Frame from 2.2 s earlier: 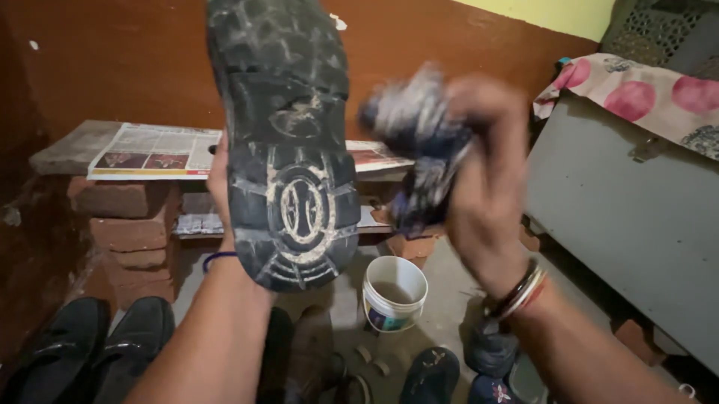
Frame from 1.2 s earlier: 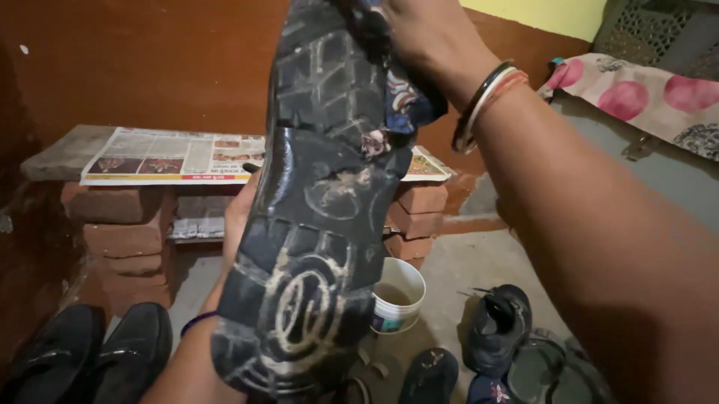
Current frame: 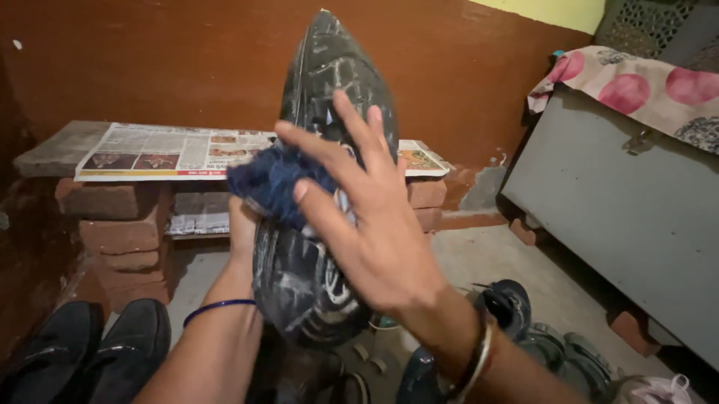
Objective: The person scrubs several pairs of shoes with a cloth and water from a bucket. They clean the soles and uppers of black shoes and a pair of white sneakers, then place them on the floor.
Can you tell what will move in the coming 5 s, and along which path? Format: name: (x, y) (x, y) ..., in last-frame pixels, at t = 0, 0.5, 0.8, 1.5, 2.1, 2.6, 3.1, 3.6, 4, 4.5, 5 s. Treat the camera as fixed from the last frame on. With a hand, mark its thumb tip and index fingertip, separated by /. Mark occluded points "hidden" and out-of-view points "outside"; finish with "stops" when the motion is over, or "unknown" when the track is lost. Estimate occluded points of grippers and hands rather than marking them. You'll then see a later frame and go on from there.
black lace-up shoe: (324, 180) (342, 209) (310, 180) (271, 156) (283, 198) (291, 230) (329, 223) (295, 187) (319, 193) (417, 257) (487, 287)
dark blue patterned cloth: (279, 185) (321, 15) (265, 139) (386, 169) (317, 87) (278, 55) (398, 85) (362, 205) (405, 228) (436, 221) (509, 268)
left hand: (266, 164)/(297, 151) (287, 154)/(323, 136) (253, 145)/(288, 130) (206, 147)/(244, 134) (243, 174)/(273, 156) (267, 191)/(292, 168) (277, 177)/(314, 165) (234, 151)/(265, 136) (295, 143)/(269, 144) (423, 201)/(395, 174) (501, 237)/(474, 219)
right hand: (314, 189)/(306, 143) (350, 6)/(345, 1) (309, 137)/(276, 124) (365, 195)/(351, 173) (346, 67)/(347, 57) (276, 53)/(287, 32) (402, 68)/(412, 77) (373, 196)/(362, 219) (413, 178)/(406, 206) (425, 181)/(430, 175) (498, 230)/(500, 234)

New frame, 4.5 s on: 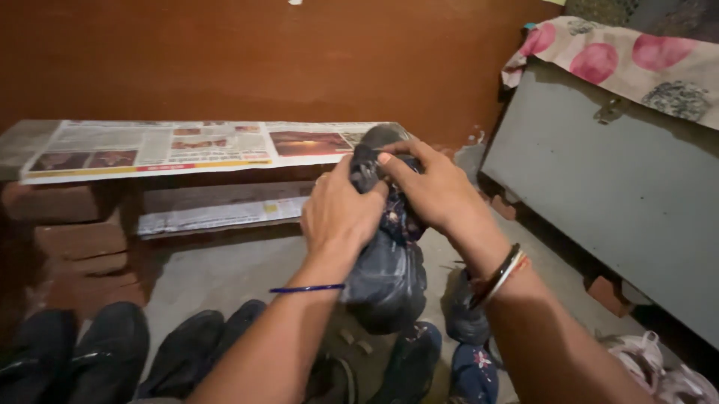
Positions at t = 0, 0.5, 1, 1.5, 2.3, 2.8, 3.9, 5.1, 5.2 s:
black lace-up shoe: (384, 241) (460, 265) (459, 262) (451, 272) (446, 271) (422, 263) stops
dark blue patterned cloth: (399, 202) (479, 245) (472, 250) (462, 252) (418, 264) (385, 272) (374, 301) stops
left hand: (384, 182)/(354, 154) (470, 214)/(443, 198) (463, 235)/(444, 224) (453, 248)/(443, 239) (452, 236)/(453, 215) (386, 247)/(376, 249) (367, 255)/(371, 248) (371, 247)/(368, 247) (372, 245)/(368, 247)
right hand: (384, 160)/(391, 153) (467, 207)/(470, 211) (468, 228)/(466, 229) (459, 246)/(462, 244) (456, 230)/(465, 231) (381, 265)/(381, 255) (360, 286)/(357, 282) (373, 296)/(372, 296) (369, 283)/(367, 278)

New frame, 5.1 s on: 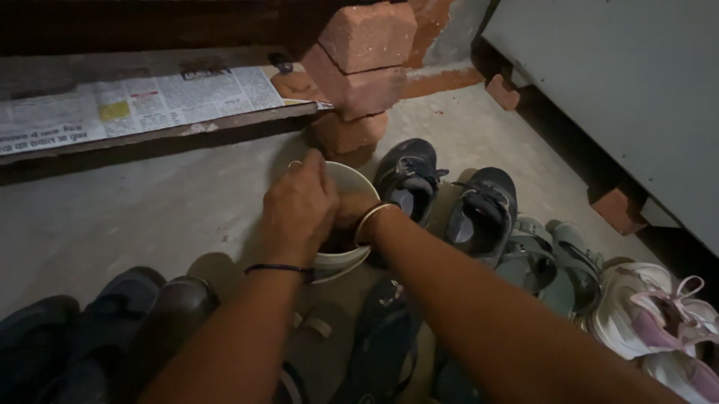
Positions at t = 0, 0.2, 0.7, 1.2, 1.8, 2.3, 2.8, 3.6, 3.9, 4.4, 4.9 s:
dark blue patterned cloth: (340, 239) (339, 239) (336, 238) (338, 224) (577, 254) outside (709, 321) outside outside outside hidden
white and pink sneaker: (637, 311) (637, 311) (637, 311) (637, 311) (637, 311) (637, 311) (659, 307) (662, 304) (675, 337) outside hidden
left hand: (324, 170)/(318, 167) (325, 167)/(318, 168) (326, 165)/(319, 167) (341, 150)/(334, 159) (579, 144)/(544, 146) outside (700, 363)/(687, 315) (718, 368)/(715, 357) outside outside unknown
right hand: (331, 223)/(329, 222) (324, 211)/(322, 201) (319, 184)/(322, 186) (329, 156)/(306, 176) (545, 129)/(500, 136) outside outside/(715, 295) outside outside outside unknown

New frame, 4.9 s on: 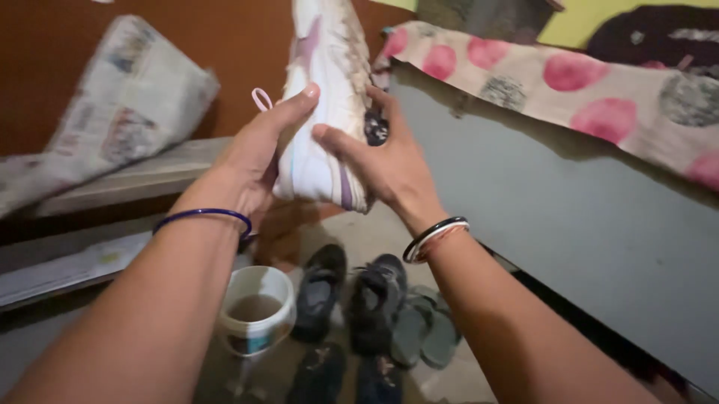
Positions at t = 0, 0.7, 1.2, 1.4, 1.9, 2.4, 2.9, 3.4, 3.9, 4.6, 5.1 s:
dark blue patterned cloth: (375, 126) outside outside outside outside (176, 267) outside (229, 272) outside outside (277, 367)
white and pink sneaker: (326, 107) (30, 133) (62, 195) (151, 232) (206, 249) (231, 348) (250, 313) (263, 353) (294, 345) (239, 298) (213, 312)
left hand: (311, 90)/(335, 106) outside outside outside/(25, 187) (57, 304)/(153, 263) (118, 371)/(207, 322) (156, 355)/(227, 320) (162, 368)/(238, 330) (206, 367)/(263, 354) (145, 351)/(207, 322) (109, 349)/(179, 307)
right hand: (322, 138)/(374, 94) outside outside outside outside (196, 258)/(206, 238) outside (239, 291)/(228, 267) outside/(240, 393) outside (292, 391)/(282, 363)

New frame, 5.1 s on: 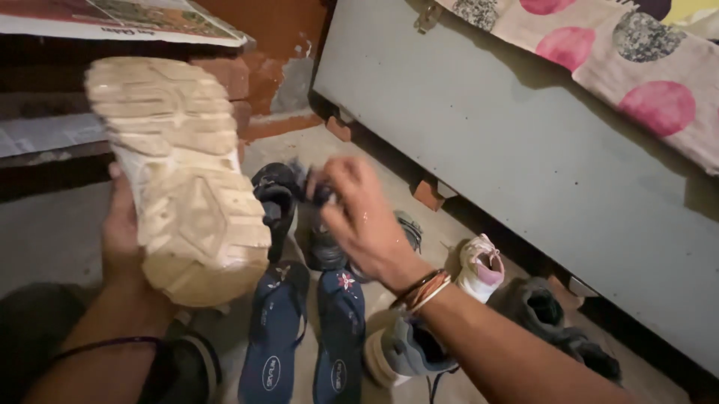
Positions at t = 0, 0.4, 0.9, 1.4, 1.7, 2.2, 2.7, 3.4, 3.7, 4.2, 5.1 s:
dark blue patterned cloth: (312, 189) (195, 177) (340, 135) (398, 165) (473, 223) (502, 227) (486, 237) (486, 238) (493, 253) (548, 260) (552, 264)
white and pink sneaker: (185, 180) (212, 184) (279, 191) (383, 145) (484, 172) (509, 211) (488, 219) (480, 230) (492, 246) (503, 245) (503, 245)
white and pink sneaker: (480, 267) (480, 267) (480, 267) (480, 267) (480, 267) (480, 267) (480, 267) (480, 267) (480, 267) (551, 238) (552, 254)
left hand: (109, 164)/(179, 137) (148, 173)/(202, 155) (247, 184)/(252, 195) (374, 179)/(344, 135) (466, 186)/(443, 152) (505, 226)/(482, 205) (482, 239)/(463, 224) (463, 244)/(451, 237) (471, 248)/(463, 241) (531, 269)/(535, 257) (519, 271)/(509, 264)
right hand: (330, 208)/(317, 185) (217, 199)/(186, 173) (346, 134)/(346, 115) (386, 160)/(388, 137) (478, 178)/(479, 163) (499, 224)/(498, 211) (486, 237)/(482, 227) (489, 240)/(484, 234) (492, 252)/(489, 250) (553, 258)/(548, 251) (558, 260)/(556, 259)

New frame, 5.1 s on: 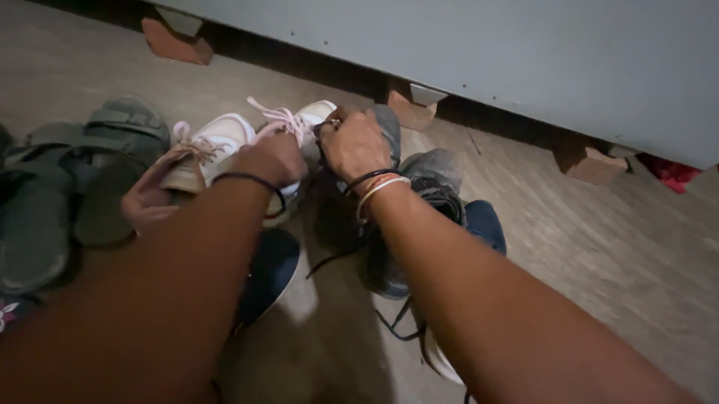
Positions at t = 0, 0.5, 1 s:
dark blue patterned cloth: (327, 135) (300, 102) hidden
white and pink sneaker: (290, 140) (277, 94) (45, 64)
left hand: (297, 160)/(287, 150) (264, 108)/(250, 85) unknown
right hand: (328, 126)/(333, 118) (308, 83)/(315, 75) unknown

